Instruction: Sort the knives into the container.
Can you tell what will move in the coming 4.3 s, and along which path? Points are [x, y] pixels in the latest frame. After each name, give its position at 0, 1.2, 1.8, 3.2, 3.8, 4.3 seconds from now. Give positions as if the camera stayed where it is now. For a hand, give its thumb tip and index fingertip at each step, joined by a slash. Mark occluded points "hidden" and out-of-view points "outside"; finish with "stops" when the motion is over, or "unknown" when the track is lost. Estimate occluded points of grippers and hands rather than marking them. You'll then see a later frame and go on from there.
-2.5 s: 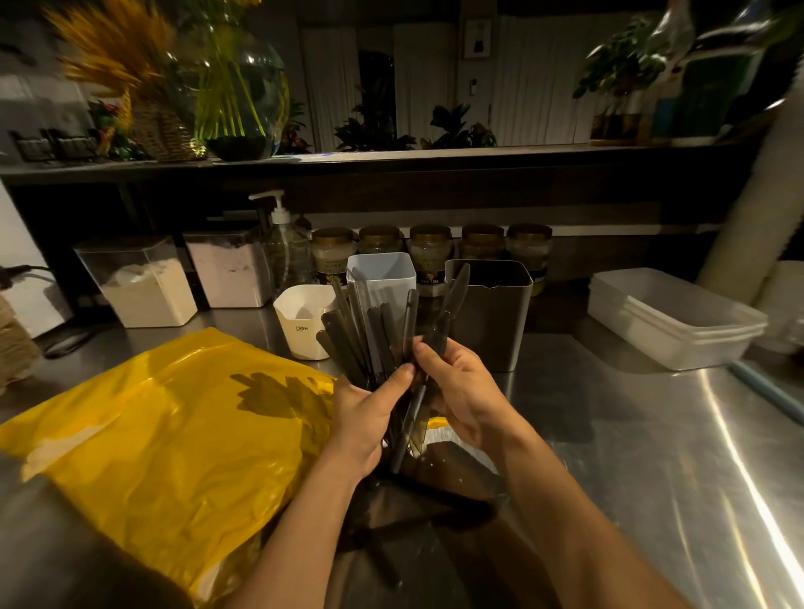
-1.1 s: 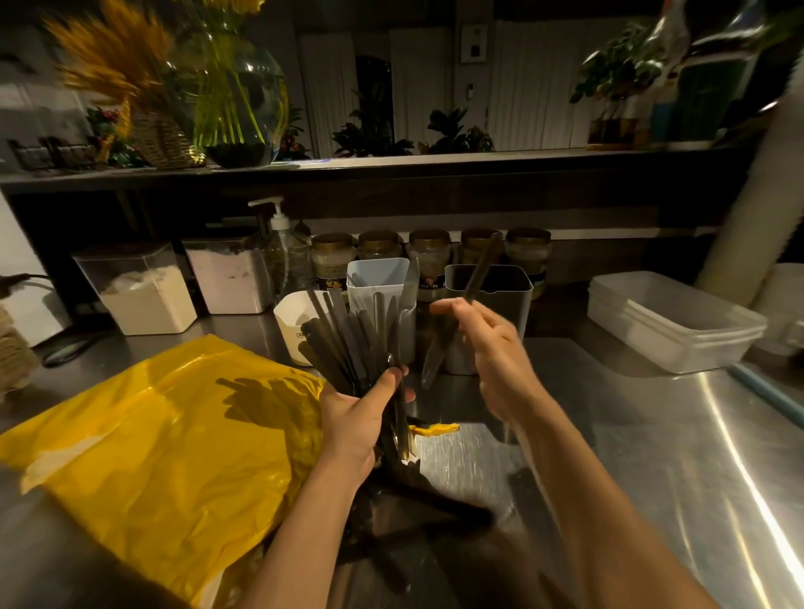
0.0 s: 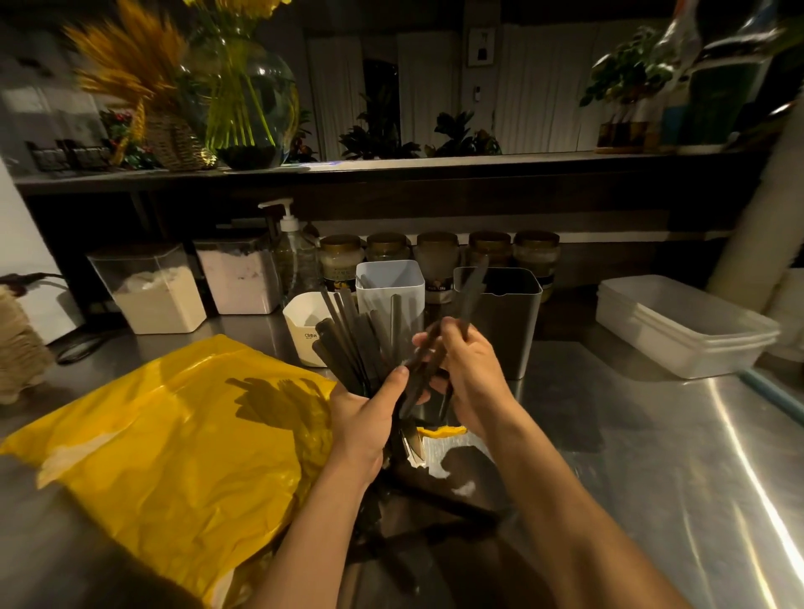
bundle of dark plastic cutlery: [371, 367] [357, 373] [387, 380] [336, 376] [369, 374] [370, 369]
bunch of dark plastic knives: [447, 337] [435, 360] [437, 334] [458, 374] [420, 354] [453, 353]
dark plastic forks: hidden hidden hidden [335, 329] [361, 340] [382, 350]
left hand: [405, 371]/[399, 362] [390, 360]/[393, 356] [422, 376]/[428, 373] [365, 348]/[373, 352] [411, 370]/[410, 385] [408, 367]/[407, 375]
right hand: [446, 318]/[427, 329] [412, 385]/[413, 401] [390, 346]/[399, 361] [424, 373]/[428, 394] [400, 399]/[397, 393] [433, 373]/[431, 380]

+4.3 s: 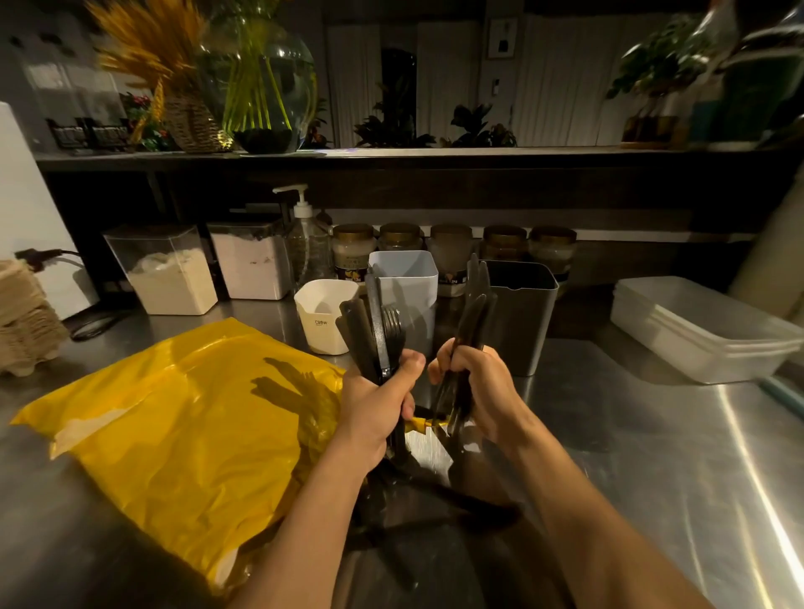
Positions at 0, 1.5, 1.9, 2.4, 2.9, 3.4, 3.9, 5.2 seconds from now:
bundle of dark plastic cutlery: [381, 358] [368, 342] [372, 344] [372, 343] [375, 347] [380, 343] [403, 350] [426, 310]
bunch of dark plastic knives: [465, 345] [394, 264] stops
dark plastic forks: [393, 339] [379, 323] [395, 348] [418, 330] [536, 218] [539, 254] hidden hidden
left hand: [418, 358]/[417, 365] [395, 332]/[403, 350] [401, 339]/[410, 340] [405, 342]/[412, 335] [401, 337]/[411, 345] [400, 335]/[415, 349] [450, 374]/[434, 390] [456, 328]/[450, 370]
right hand: [444, 364]/[442, 372] [384, 224]/[406, 228] [386, 318]/[394, 340] [421, 301]/[416, 304] [527, 212]/[520, 214] [517, 268]/[532, 271] [402, 307]/[433, 254] [467, 271]/[463, 280]

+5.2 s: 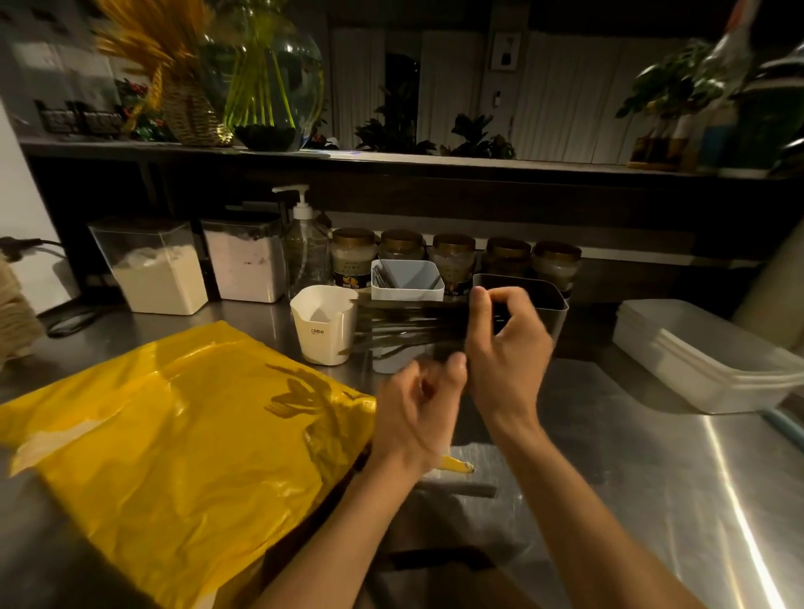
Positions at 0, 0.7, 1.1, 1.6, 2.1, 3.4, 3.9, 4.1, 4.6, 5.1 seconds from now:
yellow plastic mailer bag: [188, 446] [188, 446] [188, 446] [188, 446] [188, 446] [188, 446] [188, 446] [188, 446] [188, 446] [174, 437]
bundle of dark plastic cutlery: [433, 329] [365, 346] [371, 346] [382, 358] [399, 349] [421, 337] [480, 224] [449, 213] [415, 269] [405, 279]
left hand: [469, 352]/[456, 394] [374, 339]/[398, 325] [381, 337]/[401, 325] [398, 344]/[417, 351] [418, 363]/[416, 383] [442, 390]/[438, 390] [423, 371]/[415, 364] [429, 384]/[428, 381] [421, 394]/[419, 377] [386, 420]/[388, 408]
right hand: [480, 290]/[475, 299] [390, 366]/[383, 384] [398, 374]/[372, 399] [413, 346]/[426, 353] [392, 343]/[406, 368] [379, 361]/[385, 364] [440, 222]/[443, 236] [423, 205]/[430, 218] [381, 269]/[418, 265] [390, 386]/[403, 420]

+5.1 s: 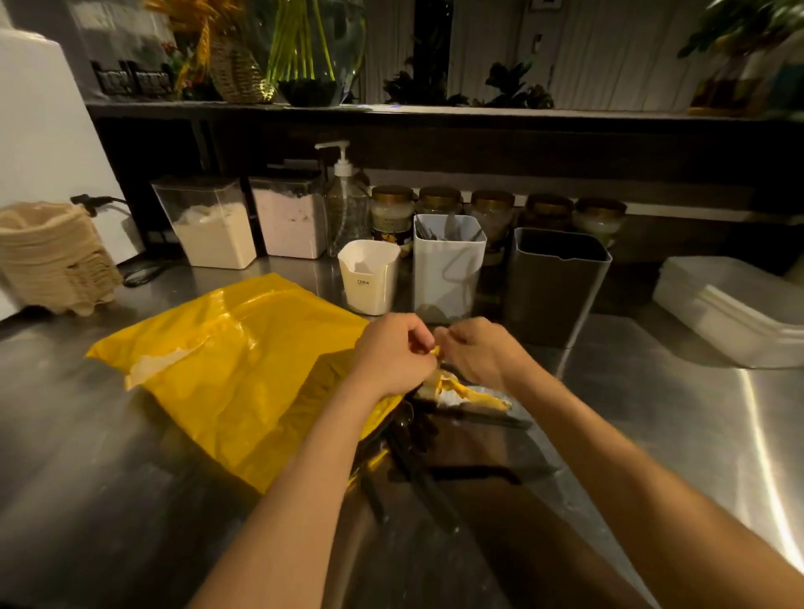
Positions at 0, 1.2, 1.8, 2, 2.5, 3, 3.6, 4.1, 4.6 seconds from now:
yellow plastic mailer bag: [249, 367] [233, 361] [240, 357] [248, 364] [255, 368] [257, 377] stops
bundle of dark plastic knives and clear spoons: hidden [385, 398] [435, 384] [466, 374] [541, 352] [504, 246] [514, 289] [501, 303] [495, 307]
left hand: [433, 359]/[435, 347] [353, 356]/[340, 362] [368, 365]/[366, 349] [442, 406]/[425, 349] [451, 429]/[440, 367] [549, 378]/[488, 314] [544, 382]/[524, 306] [500, 358]/[501, 349] [501, 358]/[492, 335]
right hand: [436, 329]/[448, 360] [357, 415]/[393, 369] [457, 391]/[426, 340] [476, 389]/[449, 318] [547, 374]/[502, 338] [508, 296]/[503, 229] [512, 297]/[521, 244] [488, 334]/[477, 302] [458, 329]/[472, 288]

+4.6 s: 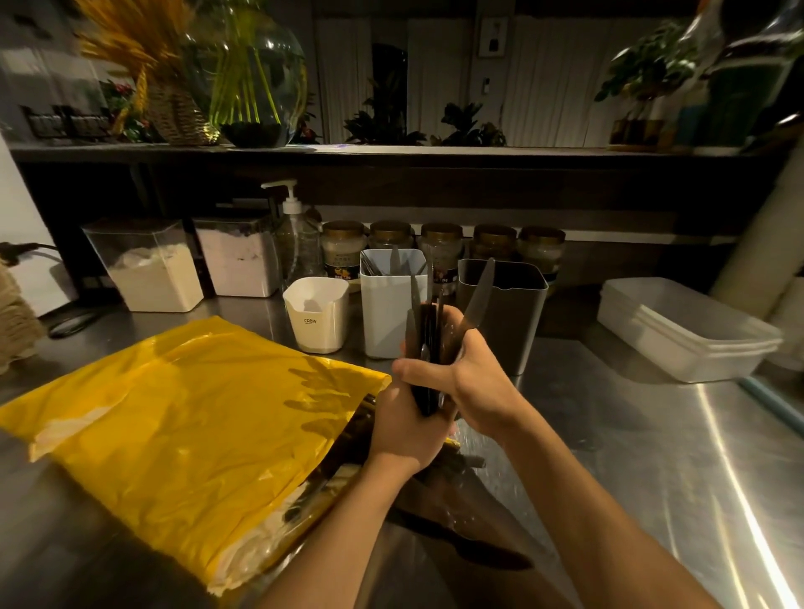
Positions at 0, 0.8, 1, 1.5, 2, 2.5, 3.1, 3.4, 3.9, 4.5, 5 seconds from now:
bundle of dark plastic knives and clear spoons: [436, 342] [439, 350] [437, 349] [433, 331] [399, 344] [380, 338] [300, 332] [279, 338] [288, 328] [292, 337] [325, 337]
small clear plastic spoon: hidden hidden hidden hidden [430, 367] [426, 249] [320, 269] [310, 301] hidden hidden hidden
small clear plastic spoon: hidden hidden hidden hidden hidden hidden hidden hidden [310, 331] [324, 300] hidden
left hand: [448, 392]/[438, 368] [462, 411]/[457, 376] [453, 390]/[450, 354] [452, 378]/[459, 364] [428, 358]/[445, 366] [409, 347]/[426, 344] [331, 333]/[342, 312] [321, 341]/[331, 325] [329, 340]/[333, 336] [297, 317]/[324, 332] [347, 326]/[352, 343]
right hand: [394, 368]/[410, 324] [409, 368]/[407, 385] [409, 359]/[405, 380] [410, 343]/[405, 344] [436, 334]/[428, 348] [430, 213]/[425, 215] [330, 253]/[321, 266] [323, 282]/[316, 282] [308, 324]/[306, 329] [330, 276]/[330, 281] [304, 304]/[313, 326]

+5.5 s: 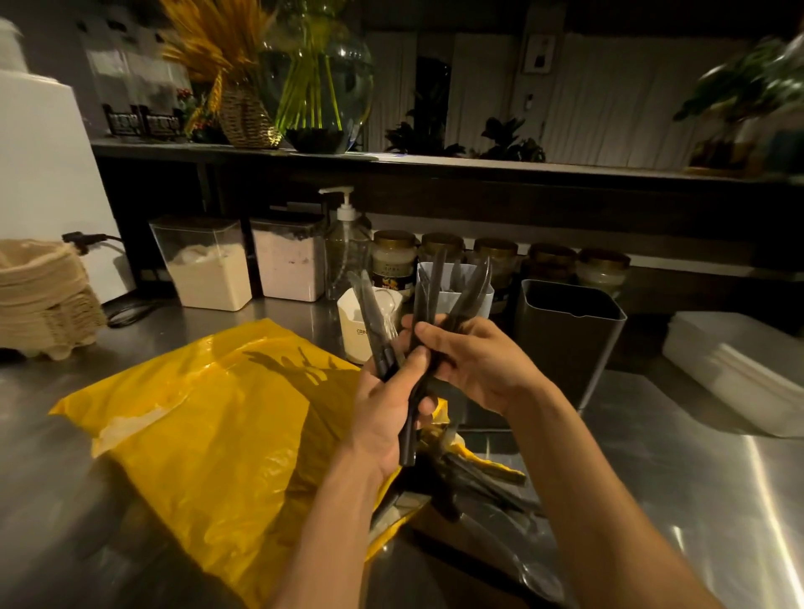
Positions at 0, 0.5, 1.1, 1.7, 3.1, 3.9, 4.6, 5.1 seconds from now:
bundle of dark plastic knives and clear spoons: [389, 358] [390, 360] [379, 368] [388, 365] [377, 362] [389, 363] [392, 357] [407, 362]
few dark plastic knives: [446, 320] [460, 324] [524, 289] [481, 321] [524, 315] [456, 348] [467, 339] [443, 351]
left hand: [429, 351]/[432, 347] [434, 353]/[431, 356] [401, 347]/[404, 361] [427, 363]/[423, 356] [404, 362]/[414, 357] [429, 372]/[420, 371] [417, 355]/[424, 367] [405, 360]/[435, 399]
right hand: [424, 329]/[406, 327] [424, 336]/[423, 340] [490, 284]/[461, 276] [452, 336]/[421, 325] [481, 320]/[463, 319] [415, 348]/[417, 366] [417, 335]/[422, 355] [407, 341]/[401, 350]

